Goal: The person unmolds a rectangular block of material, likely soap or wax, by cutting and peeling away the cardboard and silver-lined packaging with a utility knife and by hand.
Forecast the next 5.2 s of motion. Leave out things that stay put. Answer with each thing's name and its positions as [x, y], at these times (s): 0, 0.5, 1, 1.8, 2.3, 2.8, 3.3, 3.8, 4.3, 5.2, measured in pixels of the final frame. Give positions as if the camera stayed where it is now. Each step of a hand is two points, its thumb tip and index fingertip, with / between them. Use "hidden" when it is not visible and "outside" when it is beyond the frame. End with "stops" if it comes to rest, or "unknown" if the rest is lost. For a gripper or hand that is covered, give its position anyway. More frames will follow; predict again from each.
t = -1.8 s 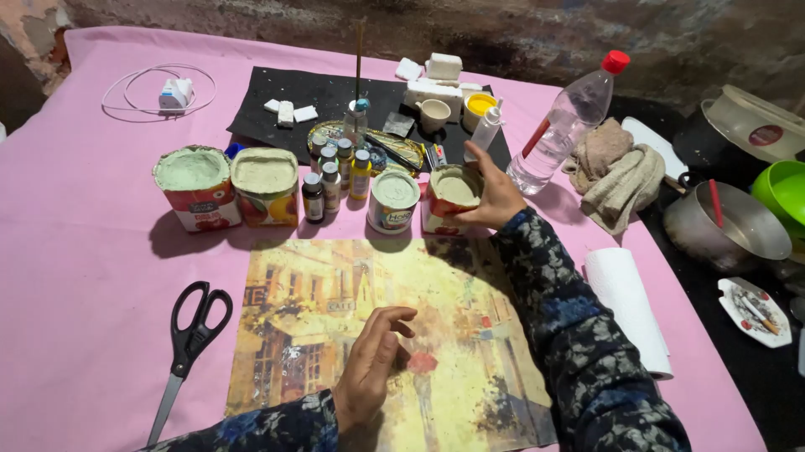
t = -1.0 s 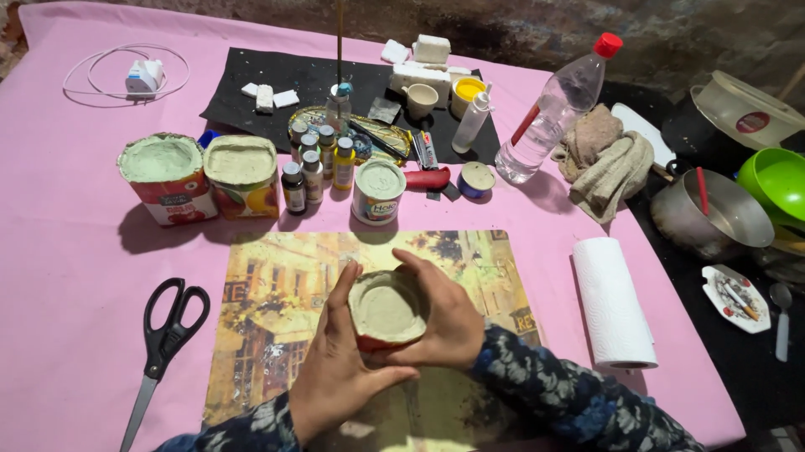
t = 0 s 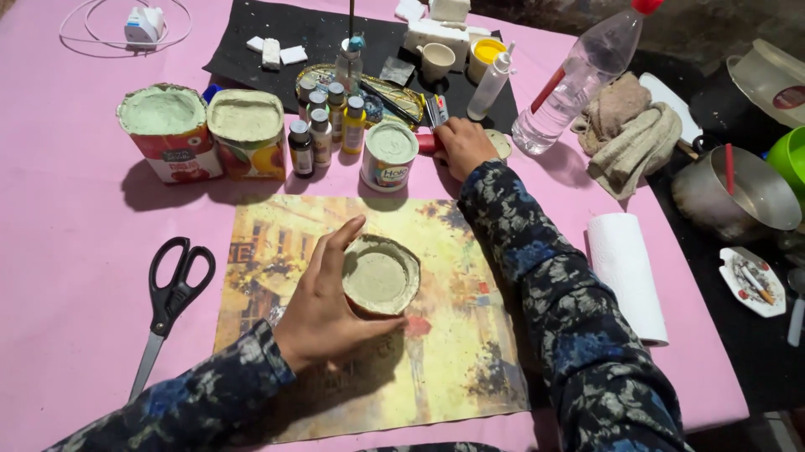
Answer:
small grey-beige cast block in red carton mold: [379, 277] [362, 272] [357, 276] [345, 267] stops
red and black utility knife: [430, 143] [489, 199] [454, 325] [436, 310] [433, 289] [430, 299] [420, 309] [421, 309] [420, 315] [424, 309]
left hand: [400, 324]/[356, 215] [370, 335]/[328, 216] [374, 320]/[327, 220] [365, 319]/[308, 215] [352, 308]/[355, 292] [347, 310]/[352, 297] [346, 311]/[352, 301] [352, 310]/[350, 299] [343, 310]/[353, 298] [349, 307]/[350, 296]
right hand: [437, 155]/[436, 133] [517, 203]/[509, 190] [481, 317]/[451, 308] [463, 309]/[439, 318] [464, 293]/[442, 294] [458, 303]/[443, 311] [451, 320]/[435, 296] [448, 319]/[436, 297] [444, 326]/[433, 295] [442, 319]/[438, 294]

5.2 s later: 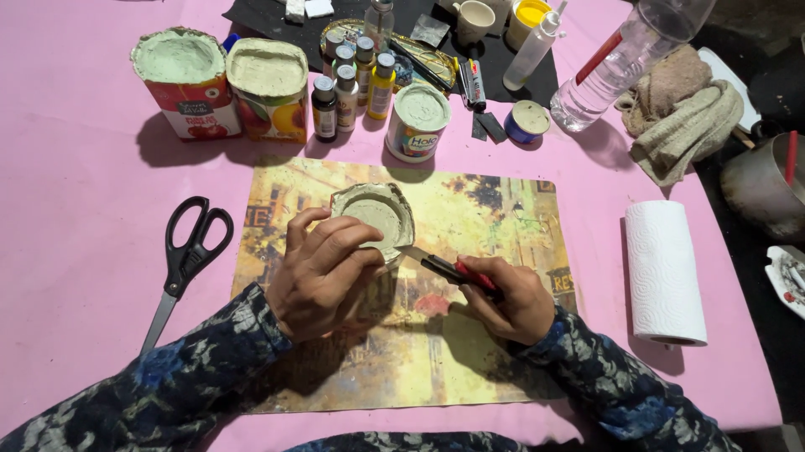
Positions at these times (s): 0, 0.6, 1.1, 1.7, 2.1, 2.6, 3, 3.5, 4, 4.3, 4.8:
red and black utility knife: [459, 274] [454, 281] [449, 286] [448, 284] [454, 283] [452, 288] [446, 287] [444, 287] [471, 275] [495, 218] [502, 241]
left hand: [375, 268]/[376, 257] [371, 269]/[379, 253] [367, 268]/[373, 257] [361, 274]/[368, 257] [373, 271]/[373, 256] [364, 278]/[376, 264] [366, 281]/[375, 265] [363, 286]/[375, 266] [359, 290]/[379, 269] [364, 281]/[384, 266] [367, 283]/[377, 282]
right hand: [466, 290]/[464, 263] [463, 297]/[458, 268] [459, 302]/[452, 274] [455, 299]/[451, 273] [463, 299]/[458, 272] [463, 301]/[456, 272] [453, 305]/[449, 277] [445, 310]/[449, 281] [471, 299]/[462, 276] [500, 227]/[506, 212] [426, 278]/[425, 262]

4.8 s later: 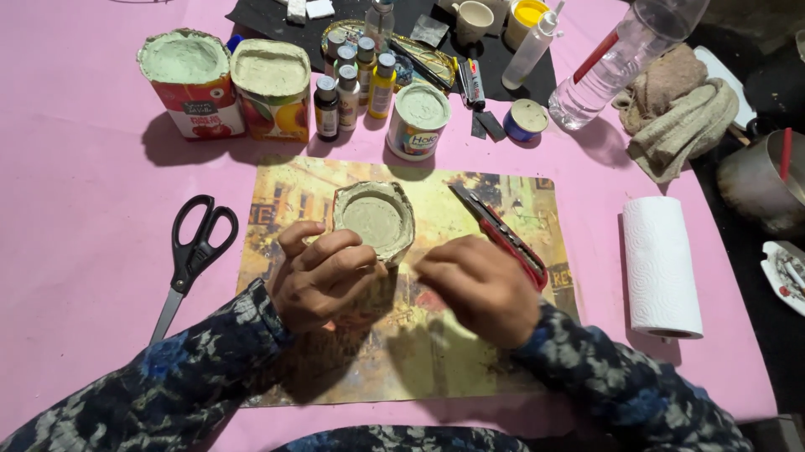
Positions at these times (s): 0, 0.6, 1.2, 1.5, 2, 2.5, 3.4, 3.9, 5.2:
small grey-beige cast block in red carton mold: [374, 223] [375, 227] [375, 230] [376, 232] [375, 231] [374, 232] [371, 234] [368, 236] [364, 247]
left hand: [368, 280]/[377, 278] [369, 278]/[374, 266] [365, 283]/[382, 271] [380, 288]/[377, 273] [379, 286]/[378, 277] [376, 287]/[376, 274] [378, 268]/[351, 187] [374, 274]/[350, 191] [355, 308]/[370, 199]
right hand: [426, 275]/[425, 259] [408, 280]/[394, 258] [409, 292]/[394, 267] [409, 287]/[399, 278] [421, 298]/[407, 281] [399, 286]/[425, 271] [402, 272]/[408, 286] [440, 262]/[466, 260] [422, 277]/[436, 264]

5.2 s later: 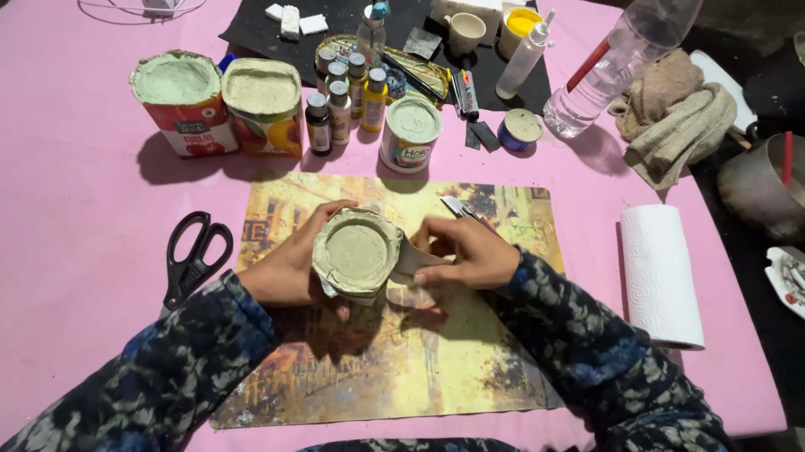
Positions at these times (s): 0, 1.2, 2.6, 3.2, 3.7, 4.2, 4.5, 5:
small grey-beige cast block in red carton mold: [358, 254] [358, 243] [363, 245] [362, 238] [358, 240] [367, 244] stops
left hand: [351, 315]/[364, 207] [347, 303]/[344, 207] [357, 295]/[357, 205] [361, 308]/[336, 207] [381, 282]/[319, 192] [380, 292]/[345, 201] [377, 295]/[341, 201] [379, 286]/[346, 196]
right hand: [417, 282]/[432, 269] [424, 274]/[440, 263] [424, 255]/[432, 241] [397, 271]/[393, 244] [406, 271]/[410, 263] [445, 262]/[409, 238] [421, 288]/[425, 254] [410, 272]/[404, 258]

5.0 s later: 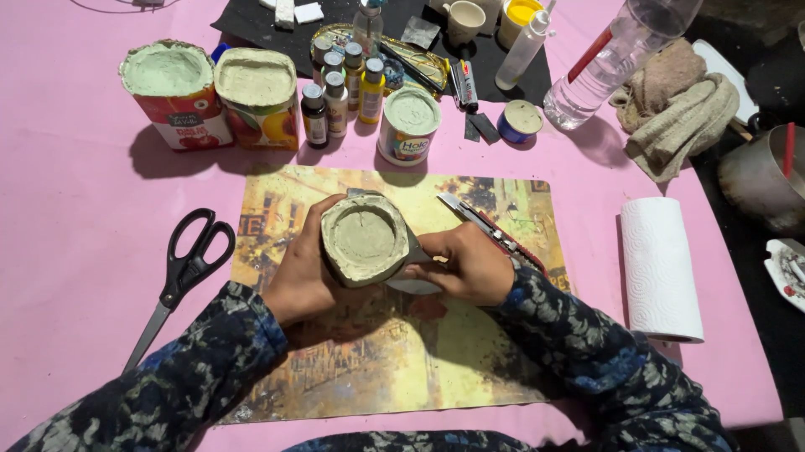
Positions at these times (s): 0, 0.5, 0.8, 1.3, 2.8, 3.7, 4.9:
left hand: [379, 286]/[344, 195] [373, 288]/[346, 194] [378, 288]/[345, 191] [353, 299]/[350, 199] [351, 297]/[340, 205] [387, 270]/[317, 193] [381, 269]/[334, 200]
right hand: [410, 271]/[403, 257] [418, 272]/[407, 256] [400, 284]/[403, 263] [421, 280]/[416, 265] [401, 267]/[431, 254] [397, 257]/[409, 223] [412, 257]/[418, 267]

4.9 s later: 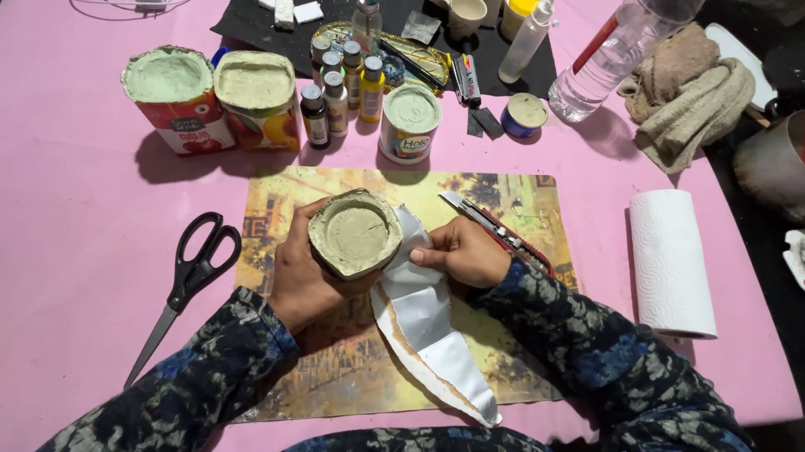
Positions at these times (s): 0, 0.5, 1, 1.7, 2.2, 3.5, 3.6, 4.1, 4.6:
small grey-beige cast block in red carton mold: [355, 236] [353, 230] [354, 233] [352, 231] [350, 238] [337, 224] [340, 224] [364, 251] [336, 228]
left hand: [382, 269]/[334, 200] [371, 272]/[337, 194] [375, 272]/[342, 193] [376, 270]/[338, 197] [366, 280]/[333, 198] [369, 259]/[308, 185] [370, 263]/[313, 186] [389, 290]/[341, 206] [359, 269]/[317, 186]
right hand: [414, 257]/[421, 267] [406, 239]/[407, 244] [400, 209]/[381, 223] [415, 222]/[387, 245] [394, 292]/[397, 276] [381, 273]/[382, 270] [384, 272]/[376, 259] [420, 302]/[419, 301] [421, 303]/[455, 309]

